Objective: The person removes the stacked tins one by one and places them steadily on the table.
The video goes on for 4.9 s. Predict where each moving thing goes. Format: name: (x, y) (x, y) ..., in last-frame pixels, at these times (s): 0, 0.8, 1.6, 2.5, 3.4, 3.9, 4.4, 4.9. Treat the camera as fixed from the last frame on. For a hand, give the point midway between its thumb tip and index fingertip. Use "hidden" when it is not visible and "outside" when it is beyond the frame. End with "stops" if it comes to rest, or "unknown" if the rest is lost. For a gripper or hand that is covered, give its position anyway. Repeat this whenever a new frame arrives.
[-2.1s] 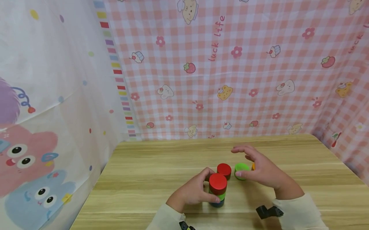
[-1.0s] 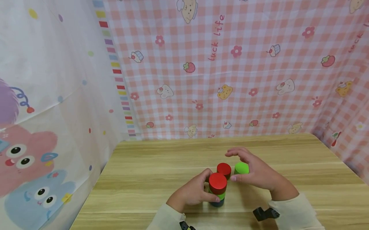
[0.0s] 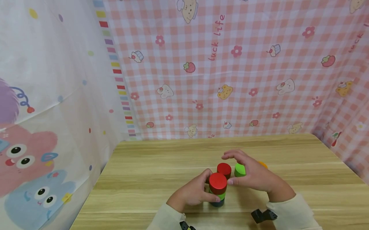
right hand: (222, 167) (219, 170) (217, 171) (216, 173) (214, 175) (214, 176) stops

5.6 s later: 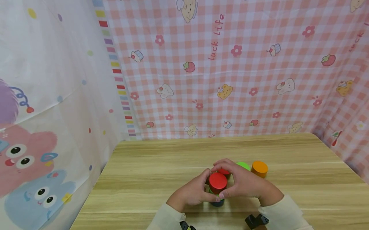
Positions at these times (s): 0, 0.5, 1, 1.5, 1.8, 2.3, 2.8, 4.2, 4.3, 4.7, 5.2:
red round tin: (218, 183) (218, 183) (218, 183) (218, 183) (218, 182) (219, 181) (221, 179) (225, 174) stops
right hand: (212, 179) (212, 180) (212, 181) (212, 180) (212, 180) (213, 179) (215, 177) (219, 173) stops

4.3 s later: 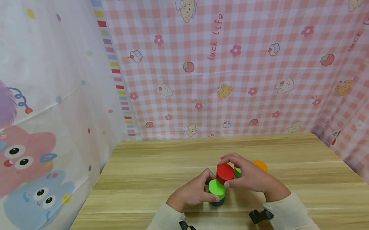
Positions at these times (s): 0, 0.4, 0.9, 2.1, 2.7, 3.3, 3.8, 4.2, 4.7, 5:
red round tin: (225, 174) (225, 173) (227, 172) (230, 169) (232, 168) (234, 167) (235, 167) (236, 166) stops
right hand: (219, 172) (219, 171) (221, 170) (224, 167) (225, 165) (226, 164) (229, 163) (229, 163) (231, 162) (232, 161)

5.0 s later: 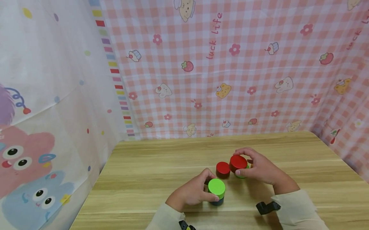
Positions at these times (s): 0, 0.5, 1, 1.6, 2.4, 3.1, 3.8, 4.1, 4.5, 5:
red round tin: (238, 164) (240, 164) (242, 163) (244, 162) (248, 160) (252, 160) (255, 159) (258, 159) (260, 159) (263, 159)
right hand: (231, 161) (233, 160) (234, 158) (237, 157) (240, 157) (244, 156) (247, 156) (250, 155) (251, 155) (254, 155)

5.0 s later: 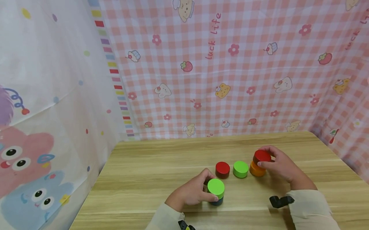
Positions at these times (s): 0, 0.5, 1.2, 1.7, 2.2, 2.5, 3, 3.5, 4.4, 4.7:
red round tin: (262, 158) (266, 158) (272, 158) (275, 158) (276, 160) (276, 162) (277, 165) stops
right hand: (254, 155) (258, 155) (263, 154) (266, 155) (268, 156) (268, 158) (268, 161) (268, 163) (267, 155) (265, 151)

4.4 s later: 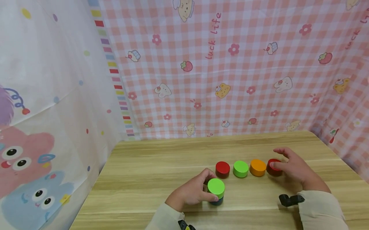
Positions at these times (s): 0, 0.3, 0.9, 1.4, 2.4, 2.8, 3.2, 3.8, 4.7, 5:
right hand: (267, 155) (265, 151) (260, 148) (254, 150) (243, 155) (239, 157) (235, 159) (228, 164) (219, 174) (216, 177)

